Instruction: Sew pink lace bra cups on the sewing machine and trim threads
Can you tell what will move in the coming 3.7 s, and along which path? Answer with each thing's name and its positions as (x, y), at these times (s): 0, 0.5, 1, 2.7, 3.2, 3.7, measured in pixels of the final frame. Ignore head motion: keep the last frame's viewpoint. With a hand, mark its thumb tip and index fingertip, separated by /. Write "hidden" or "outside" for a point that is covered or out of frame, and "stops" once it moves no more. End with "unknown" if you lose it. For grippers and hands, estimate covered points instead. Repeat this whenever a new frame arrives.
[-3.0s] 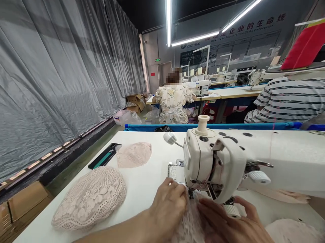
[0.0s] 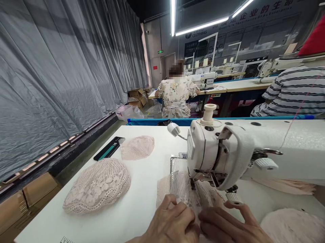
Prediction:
pink lace bra cup: (188, 194) (187, 183) (188, 184) (176, 213) outside hidden
left hand: (194, 219)/(189, 228) (194, 199)/(196, 195) (192, 203)/(192, 202) outside/(174, 226) outside unknown

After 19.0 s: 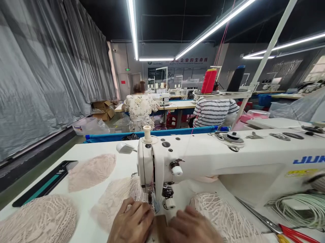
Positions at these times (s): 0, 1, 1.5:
left hand: (150, 217)/(156, 214) (150, 215)/(148, 219) (149, 213)/(146, 219)

